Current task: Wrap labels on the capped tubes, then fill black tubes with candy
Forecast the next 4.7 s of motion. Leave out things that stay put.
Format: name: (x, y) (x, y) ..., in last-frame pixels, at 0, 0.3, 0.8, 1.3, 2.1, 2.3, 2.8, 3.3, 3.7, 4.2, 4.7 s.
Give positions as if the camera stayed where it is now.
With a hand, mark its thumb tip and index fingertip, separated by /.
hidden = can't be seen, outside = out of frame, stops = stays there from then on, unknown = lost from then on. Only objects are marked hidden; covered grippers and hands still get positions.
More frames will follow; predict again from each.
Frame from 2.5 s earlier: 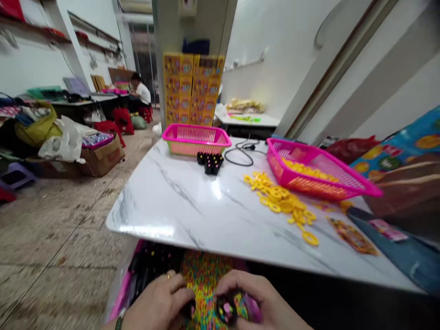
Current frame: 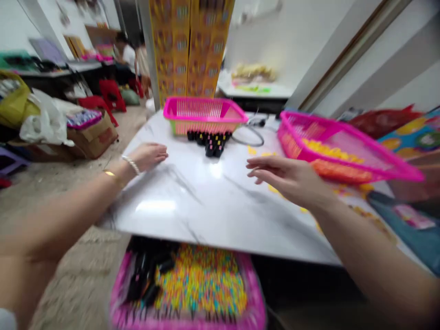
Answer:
black tube: hidden (160, 276) (174, 287) (171, 285) (177, 286) (182, 294) (184, 315) (176, 296) (174, 297) (183, 300) (180, 308)
black tube: hidden hidden hidden hidden (213, 278) (207, 286) (212, 309) (203, 288) (206, 304) (214, 300) (222, 316)
left hand: (158, 158)/(158, 159) outside (169, 291)/(176, 285) (169, 296)/(176, 279) (177, 295)/(176, 286) (181, 300)/(187, 287) (179, 326)/(189, 301) (172, 298)/(180, 286) (170, 299)/(179, 287) (179, 302)/(184, 296) (178, 314)/(183, 292)
right hand: (253, 177)/(247, 166) (245, 294)/(236, 289) (213, 289)/(205, 284) (175, 265)/(173, 256) (213, 281)/(211, 278) (208, 293)/(200, 281) (209, 320)/(205, 300) (207, 293)/(198, 286) (210, 307)/(201, 297) (216, 309)/(212, 293) (220, 325)/(216, 299)

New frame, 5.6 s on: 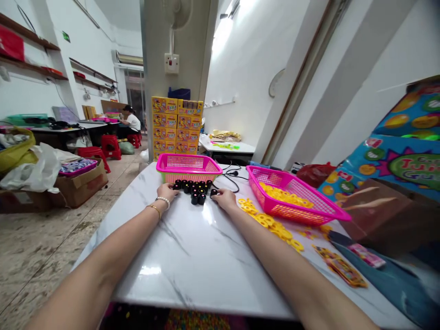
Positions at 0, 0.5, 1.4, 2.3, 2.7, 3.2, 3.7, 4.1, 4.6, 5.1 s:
left hand: (178, 187)/(175, 188) (179, 194)/(175, 191) outside outside outside outside outside outside outside outside
right hand: (212, 190)/(215, 190) (216, 197)/(216, 193) outside outside outside outside outside outside outside outside

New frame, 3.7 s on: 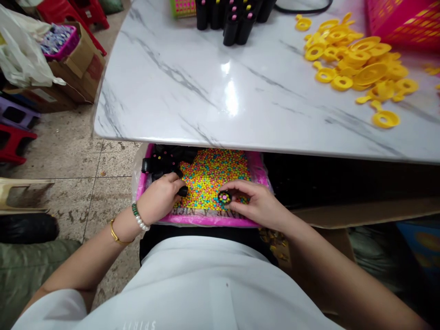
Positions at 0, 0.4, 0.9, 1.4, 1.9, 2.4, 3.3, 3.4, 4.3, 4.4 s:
black tube: (181, 191) (195, 198) (193, 193) (197, 203) (197, 198) (201, 203) (203, 194) (201, 178) (206, 15) (208, 13)
black tube: (225, 197) (225, 202) (228, 189) (237, 191) (227, 194) (223, 193) (247, 183) (257, 167) (254, 24) (254, 24)
left hand: (178, 194)/(185, 188) (190, 204)/(198, 193) (190, 192)/(198, 192) (195, 207)/(203, 202) (197, 206)/(204, 194) (196, 201)/(206, 201) (200, 203)/(207, 191) (198, 184)/(204, 170) (206, 40)/(203, 36) (206, 40)/(205, 38)
right hand: (229, 202)/(219, 192) (225, 208)/(218, 195) (227, 196)/(223, 184) (234, 199)/(231, 184) (228, 199)/(221, 188) (225, 197)/(218, 187) (245, 196)/(237, 178) (253, 176)/(248, 155) (258, 34)/(261, 28) (258, 33)/(260, 29)

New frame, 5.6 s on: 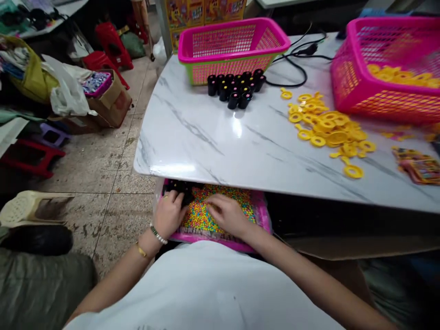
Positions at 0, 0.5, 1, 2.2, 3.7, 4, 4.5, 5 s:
black tube: hidden hidden (204, 210) (211, 207) (212, 215) (207, 154) (209, 135) (212, 133)
black tube: hidden hidden (208, 194) (220, 208) (242, 203) (229, 156) (222, 139) (221, 139)
left hand: (185, 206)/(184, 195) (192, 201)/(187, 195) (204, 213)/(206, 206) (205, 208)/(207, 208) (208, 220)/(214, 206) (206, 160)/(211, 148) (206, 142)/(215, 130) (208, 138)/(219, 128)

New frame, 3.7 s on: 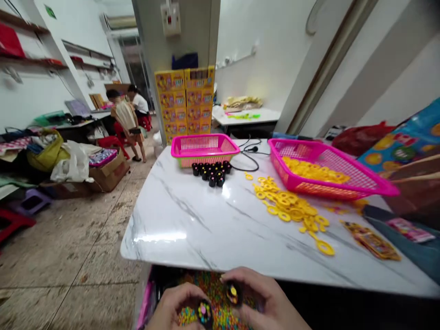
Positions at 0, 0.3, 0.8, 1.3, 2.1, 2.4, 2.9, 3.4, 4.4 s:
black tube: (205, 313) (196, 233) (197, 211) (199, 210) (202, 214) (201, 214) (197, 177) (201, 174) (201, 174)
black tube: (234, 293) (215, 233) (208, 213) (208, 213) (212, 217) (213, 213) (236, 176) (230, 171) hidden
left hand: (201, 323)/(207, 298) (195, 238)/(199, 225) (195, 216)/(201, 206) (197, 213)/(205, 204) (200, 222)/(204, 212) (203, 222)/(205, 212) (200, 183)/(199, 179) (199, 180)/(196, 179) (182, 311)/(186, 289)
right hand: (234, 297)/(222, 280) (217, 241)/(209, 228) (211, 221)/(203, 212) (210, 220)/(203, 211) (210, 221)/(206, 215) (211, 220)/(207, 210) (234, 177)/(236, 176) (233, 178)/(236, 173) (181, 256)/(170, 250)

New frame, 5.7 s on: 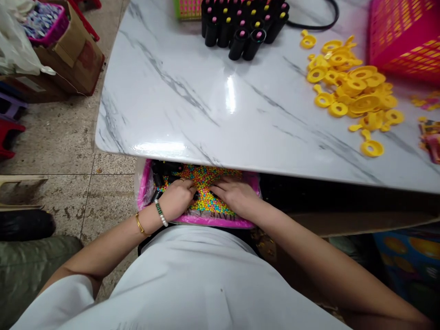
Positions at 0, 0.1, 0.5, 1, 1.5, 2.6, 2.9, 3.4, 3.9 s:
black tube: (195, 194) (196, 195) (205, 200) (196, 199) (193, 199) (203, 21) (213, 42) (225, 60) (243, 136)
black tube: (213, 192) (213, 194) (218, 198) (220, 195) (218, 198) (300, 12) (285, 45) (268, 55) (270, 51)
left hand: (195, 200)/(194, 195) (196, 200)/(195, 196) (202, 206)/(207, 196) (194, 202)/(199, 195) (192, 205)/(193, 196) (207, 29)/(204, 7) (212, 55)/(216, 31) (220, 74)/(230, 52) (240, 143)/(268, 147)
right hand: (220, 194)/(210, 192) (217, 196)/(208, 192) (219, 205)/(213, 194) (224, 196)/(215, 191) (221, 201)/(214, 194) (289, 20)/(293, 11) (280, 52)/(283, 42) (263, 67)/(263, 51) (264, 66)/(264, 47)

